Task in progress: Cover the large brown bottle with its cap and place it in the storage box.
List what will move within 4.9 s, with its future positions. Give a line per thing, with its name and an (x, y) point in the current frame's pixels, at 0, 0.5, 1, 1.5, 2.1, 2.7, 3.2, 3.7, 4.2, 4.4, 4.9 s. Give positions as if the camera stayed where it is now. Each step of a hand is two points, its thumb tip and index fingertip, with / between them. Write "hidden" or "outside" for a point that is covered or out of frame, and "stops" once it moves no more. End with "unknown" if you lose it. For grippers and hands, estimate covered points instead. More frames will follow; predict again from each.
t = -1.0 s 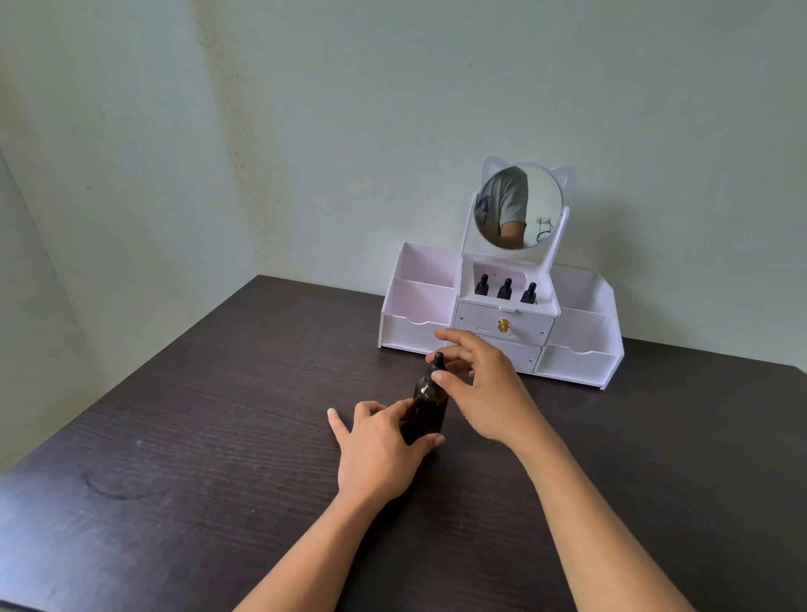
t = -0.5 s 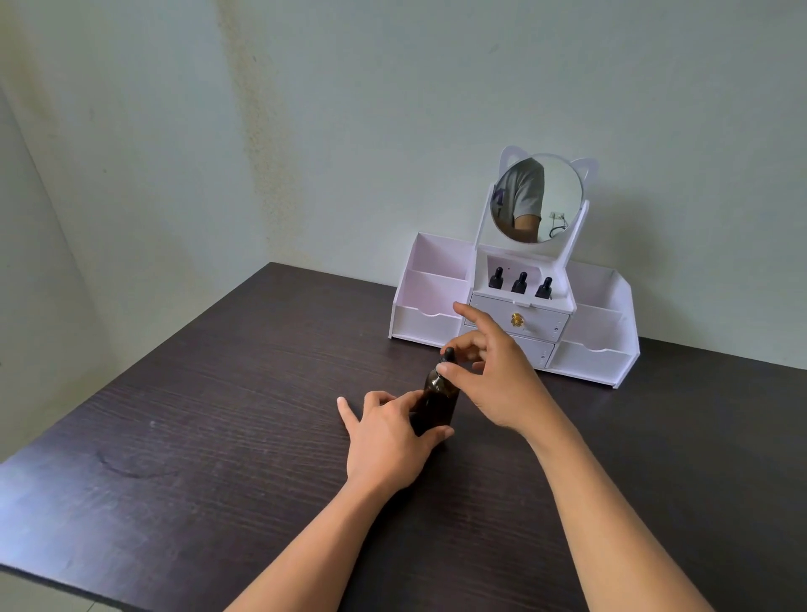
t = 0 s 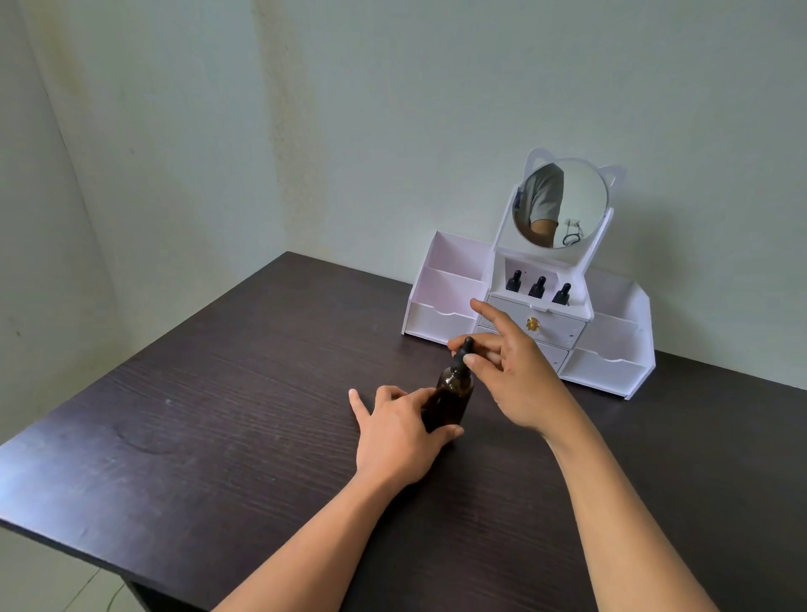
large brown glass bottle: (450, 396) (450, 402) (448, 401) (447, 398) (449, 400) (449, 400) (450, 401) (446, 406) (451, 399) (476, 373) (469, 346)
black dropper cap: (464, 353) (465, 359) (466, 358) (464, 358) (465, 359) (466, 359) (463, 359) (463, 363) (463, 360) (491, 334) (481, 311)
right hand: (468, 355)/(468, 299) (445, 368)/(481, 312) (453, 366)/(492, 300) (458, 362)/(498, 291) (447, 366)/(489, 304) (450, 360)/(483, 298) (447, 368)/(462, 329) (440, 365)/(461, 347) (437, 401)/(455, 374) (462, 369)/(479, 354) (460, 339)/(482, 320)

